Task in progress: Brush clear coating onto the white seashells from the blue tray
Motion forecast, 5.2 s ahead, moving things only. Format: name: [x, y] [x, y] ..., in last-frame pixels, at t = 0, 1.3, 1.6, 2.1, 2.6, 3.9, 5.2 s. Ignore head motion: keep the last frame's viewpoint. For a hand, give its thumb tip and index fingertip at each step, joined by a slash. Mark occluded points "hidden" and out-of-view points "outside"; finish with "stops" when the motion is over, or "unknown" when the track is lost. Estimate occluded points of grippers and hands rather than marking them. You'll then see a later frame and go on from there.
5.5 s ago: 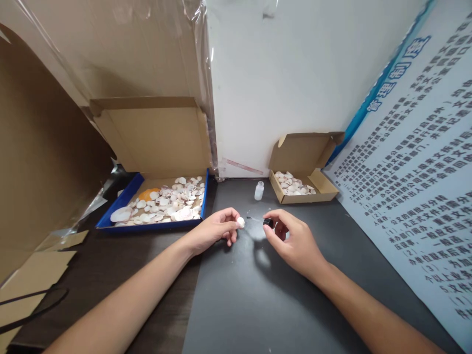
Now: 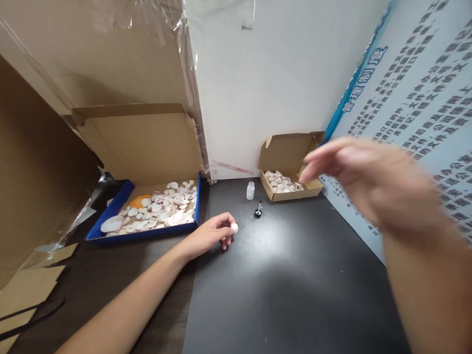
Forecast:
black-capped applicator brush: [259, 211] [255, 213] [256, 216] [254, 214] [256, 214] [255, 216] [246, 219]
small white seashell: [235, 227] [236, 214] [233, 214] [234, 217] [235, 217] [233, 217] [228, 212]
left hand: [238, 232]/[232, 231] [240, 213]/[235, 217] [236, 215]/[232, 219] [236, 215]/[232, 220] [238, 217]/[232, 221] [237, 218]/[232, 221] [233, 214]/[225, 214]
right hand: [326, 157]/[304, 167] [259, 219]/[251, 214] [260, 219]/[247, 214] [258, 219]/[256, 217] [259, 220]/[256, 215] [259, 218]/[254, 216] [249, 225]/[247, 221]

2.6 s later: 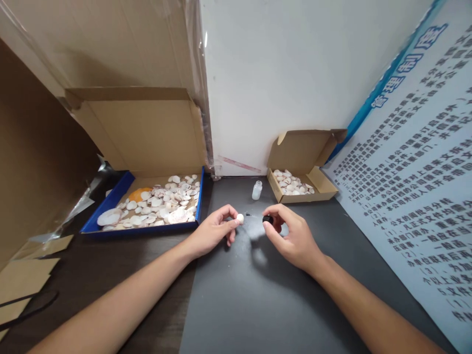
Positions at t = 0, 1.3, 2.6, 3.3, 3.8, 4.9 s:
black-capped applicator brush: [265, 218] [263, 220] [253, 223] [247, 225] [244, 232] [248, 220]
small white seashell: [240, 218] [238, 218] [232, 212] [230, 211] [230, 211] [230, 218]
left hand: [244, 220]/[236, 222] [243, 221]/[237, 222] [238, 216]/[230, 215] [234, 213]/[226, 214] [233, 213]/[227, 214] [232, 216]/[230, 224]
right hand: [267, 224]/[264, 219] [267, 222]/[261, 219] [255, 229]/[253, 224] [247, 233]/[246, 229] [245, 239]/[245, 235] [248, 226]/[253, 224]

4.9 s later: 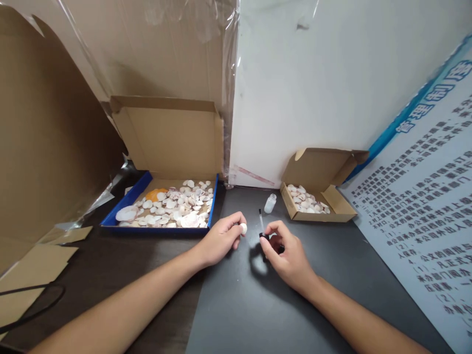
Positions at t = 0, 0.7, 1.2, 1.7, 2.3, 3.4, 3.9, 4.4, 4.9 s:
small white seashell: [243, 228] [190, 186] hidden hidden hidden hidden hidden hidden hidden
left hand: [246, 227]/[244, 234] [190, 201]/[194, 200] [178, 214]/[186, 215] unknown

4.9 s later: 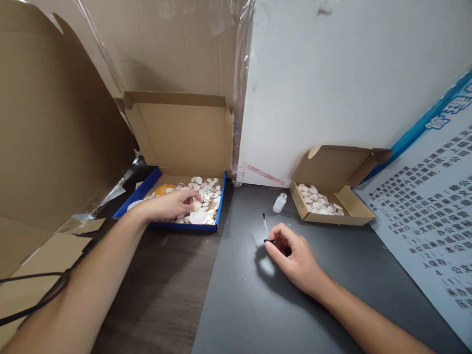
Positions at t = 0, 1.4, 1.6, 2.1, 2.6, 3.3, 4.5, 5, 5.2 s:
black-capped applicator brush: [268, 237] [268, 238] [268, 237] [267, 237] [271, 234] [301, 182] [293, 187] stops
white seashell: hidden [188, 196] [196, 195] [208, 196] [252, 238] [249, 244] stops
left hand: [199, 207]/[201, 204] [199, 205]/[199, 198] [201, 201]/[202, 197] [212, 201]/[211, 197] [253, 244]/[247, 243] [259, 249]/[248, 252] [254, 240]/[245, 249] [255, 243]/[246, 248] [255, 244]/[246, 249]
right hand: [267, 244]/[273, 245] [266, 244]/[273, 245] [266, 243]/[272, 245] [266, 243]/[272, 245] [269, 238]/[269, 230] [304, 183]/[300, 188] [288, 188]/[288, 194] stops

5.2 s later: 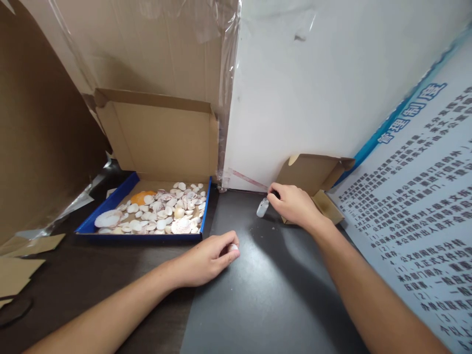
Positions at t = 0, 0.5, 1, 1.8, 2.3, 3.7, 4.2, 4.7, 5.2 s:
black-capped applicator brush: [274, 194] [274, 194] [277, 191] [262, 206] [253, 231] [254, 234] [252, 246] [254, 238] [252, 243]
white seashell: [234, 248] [233, 249] [233, 250] [226, 241] [227, 230] [229, 233] stops
left hand: [241, 251]/[232, 257] [240, 253]/[232, 258] [240, 253]/[230, 258] [230, 238]/[225, 247] [236, 231]/[228, 236] [239, 236]/[227, 241] [238, 241]/[228, 243] stops
right hand: [272, 195]/[271, 199] [272, 195]/[270, 200] [275, 192]/[272, 196] [262, 211]/[260, 210] [252, 233]/[245, 232] [250, 237]/[248, 239] [245, 247]/[242, 248] [247, 239]/[246, 241] [245, 245]/[245, 247]

